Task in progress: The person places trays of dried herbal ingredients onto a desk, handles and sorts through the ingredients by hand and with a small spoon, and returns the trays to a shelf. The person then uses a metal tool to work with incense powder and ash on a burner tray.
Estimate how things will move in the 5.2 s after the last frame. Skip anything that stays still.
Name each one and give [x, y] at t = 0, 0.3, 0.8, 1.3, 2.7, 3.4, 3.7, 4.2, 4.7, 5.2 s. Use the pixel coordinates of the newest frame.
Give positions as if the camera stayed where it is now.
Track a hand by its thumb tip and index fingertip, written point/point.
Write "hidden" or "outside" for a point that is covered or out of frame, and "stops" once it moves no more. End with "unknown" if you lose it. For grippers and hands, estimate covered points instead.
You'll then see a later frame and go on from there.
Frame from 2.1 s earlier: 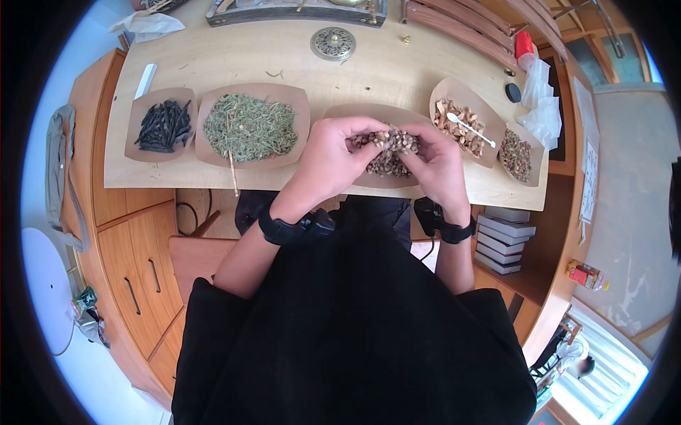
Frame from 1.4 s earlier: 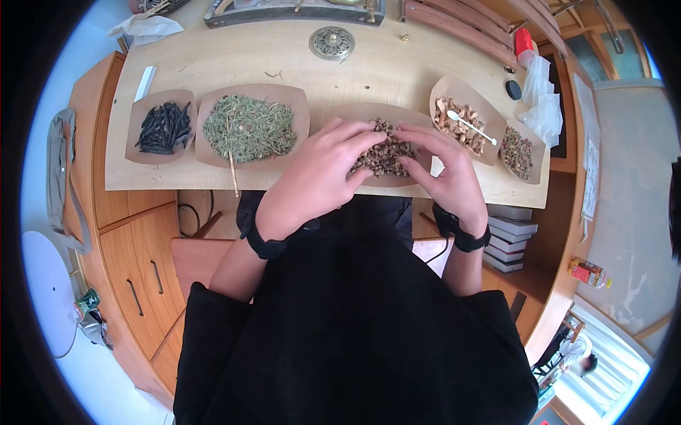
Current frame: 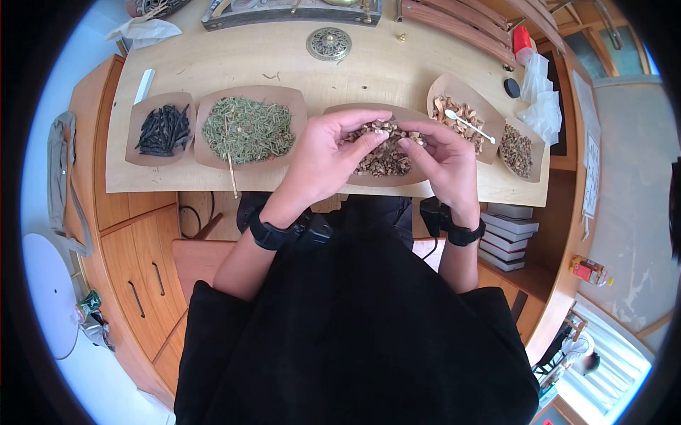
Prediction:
brown dried herb chunks: [383, 136] [382, 145] [380, 151] [383, 149] [379, 152] [382, 148] [389, 146] [387, 156] [383, 151] [383, 148]
left hand: [378, 137]/[388, 115] [373, 132]/[386, 113] [366, 170]/[378, 129] [366, 157]/[373, 127] [360, 159]/[374, 133] [367, 152]/[382, 131] [378, 145]/[394, 123] [382, 140]/[388, 123] [364, 161]/[375, 127] [369, 151]/[375, 133]
right hand: [402, 145]/[398, 123] [407, 142]/[398, 123] [400, 166]/[397, 132] [384, 163]/[382, 131] [398, 157]/[398, 137] [390, 159]/[385, 137] [398, 148]/[397, 129] [400, 145]/[396, 131] [383, 167]/[382, 129] [391, 158]/[388, 137]

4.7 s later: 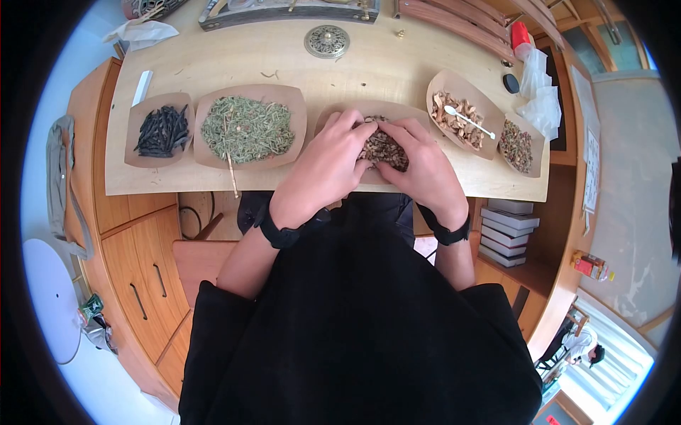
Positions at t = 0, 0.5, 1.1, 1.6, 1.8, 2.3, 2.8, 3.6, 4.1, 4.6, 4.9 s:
left hand: [364, 159]/[375, 124] [369, 148]/[375, 130] [360, 147]/[383, 124] [364, 158]/[375, 125] [363, 152]/[375, 129] [367, 141]/[378, 127] [359, 166]/[370, 126] [363, 153]/[379, 123] [376, 145]/[384, 122] [373, 144]/[381, 125] [369, 153]/[376, 125]
right hand: [384, 164]/[382, 126] [391, 155]/[388, 134] [399, 152]/[396, 130] [383, 161]/[382, 131] [386, 160]/[384, 135] [396, 145]/[389, 128] [398, 167]/[399, 129] [388, 160]/[384, 131] [394, 149]/[391, 127] [394, 150]/[394, 133] [391, 159]/[392, 137]

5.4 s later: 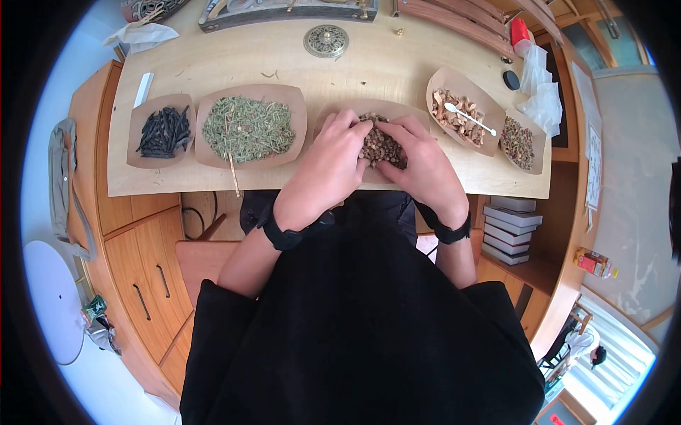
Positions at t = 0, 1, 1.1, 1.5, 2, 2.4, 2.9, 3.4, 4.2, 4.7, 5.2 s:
brown dried herb chunks: [380, 145] [389, 157] [378, 147] stops
mixed dried leaves and petals: [517, 142] [517, 142] [517, 142] [517, 142] [517, 142] [517, 142] [509, 135] [522, 142] [537, 143] [559, 140] [553, 139]
left hand: [364, 159]/[369, 124] [374, 158]/[387, 129] [373, 165]/[381, 139] [228, 142]/[218, 116] [165, 173]/[159, 155] [209, 170]/[207, 145] [211, 173]/[210, 148] [208, 174]/[206, 154] stops
right hand: [383, 163]/[380, 124] [395, 153]/[395, 135] [399, 153]/[400, 138] [416, 152]/[409, 121] [516, 157]/[522, 148] [525, 146]/[538, 144] [510, 133]/[521, 131] [528, 149]/[530, 137] [535, 148]/[537, 135] [555, 146]/[556, 135] [550, 144]/[550, 136]

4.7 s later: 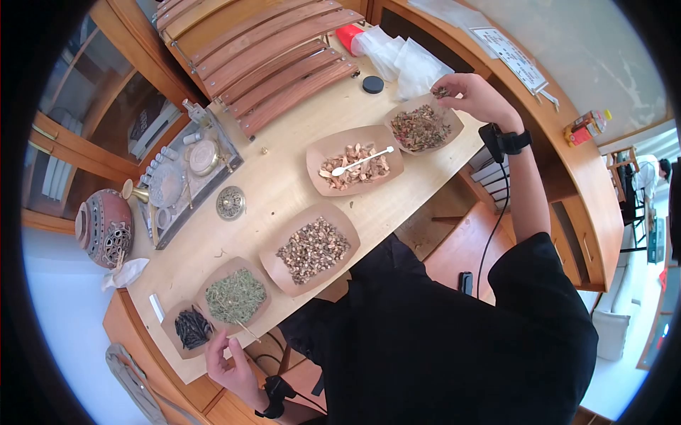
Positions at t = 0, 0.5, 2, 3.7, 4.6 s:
mixed dried leaves and petals: [438, 93] [435, 98] [430, 111] [427, 118] [424, 132]
right hand: [440, 103]/[435, 91] [436, 105]/[432, 97] [427, 110]/[424, 105] [429, 107]/[426, 104] [440, 114]/[427, 103]

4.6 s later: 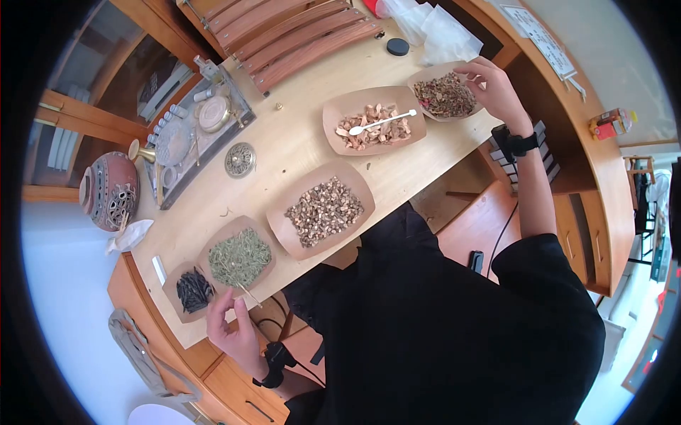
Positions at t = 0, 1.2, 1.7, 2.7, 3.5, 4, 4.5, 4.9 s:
mixed dried leaves and petals: [446, 95] [446, 95] [453, 103] [440, 81] [457, 98] [450, 102] [438, 85] [445, 73]
left hand: [238, 300]/[230, 291] [443, 96]/[484, 104] [437, 99]/[468, 100] [454, 73]/[456, 73] [459, 110]/[468, 90] [449, 105]/[461, 96] [445, 94]/[451, 85] [461, 80]/[463, 70]
right hand: [467, 83]/[455, 69] [439, 144]/[447, 156] stops

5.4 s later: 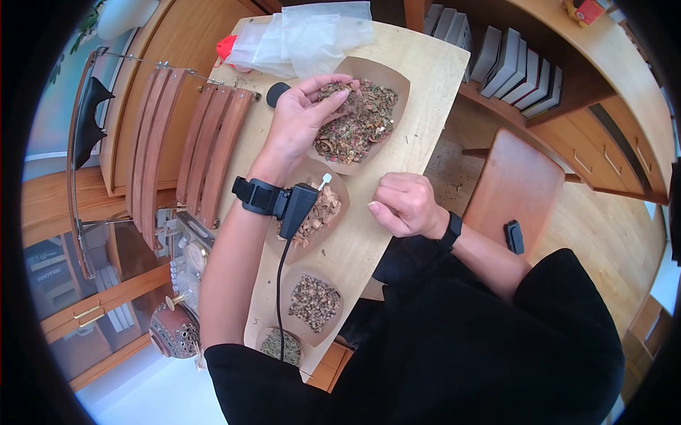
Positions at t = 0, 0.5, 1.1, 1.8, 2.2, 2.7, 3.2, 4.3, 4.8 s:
mixed dried leaves and petals: [337, 100] [337, 100] [352, 112] [356, 117] [348, 116] [353, 115] [356, 120] [358, 120] [365, 119]
left hand: [344, 91]/[351, 79] [334, 88]/[346, 69] [346, 95]/[353, 91] [357, 117]/[351, 111] [350, 113]/[347, 101] [350, 108]/[351, 101] [352, 122]/[348, 110] [345, 120]/[342, 117] [341, 105]/[336, 107]

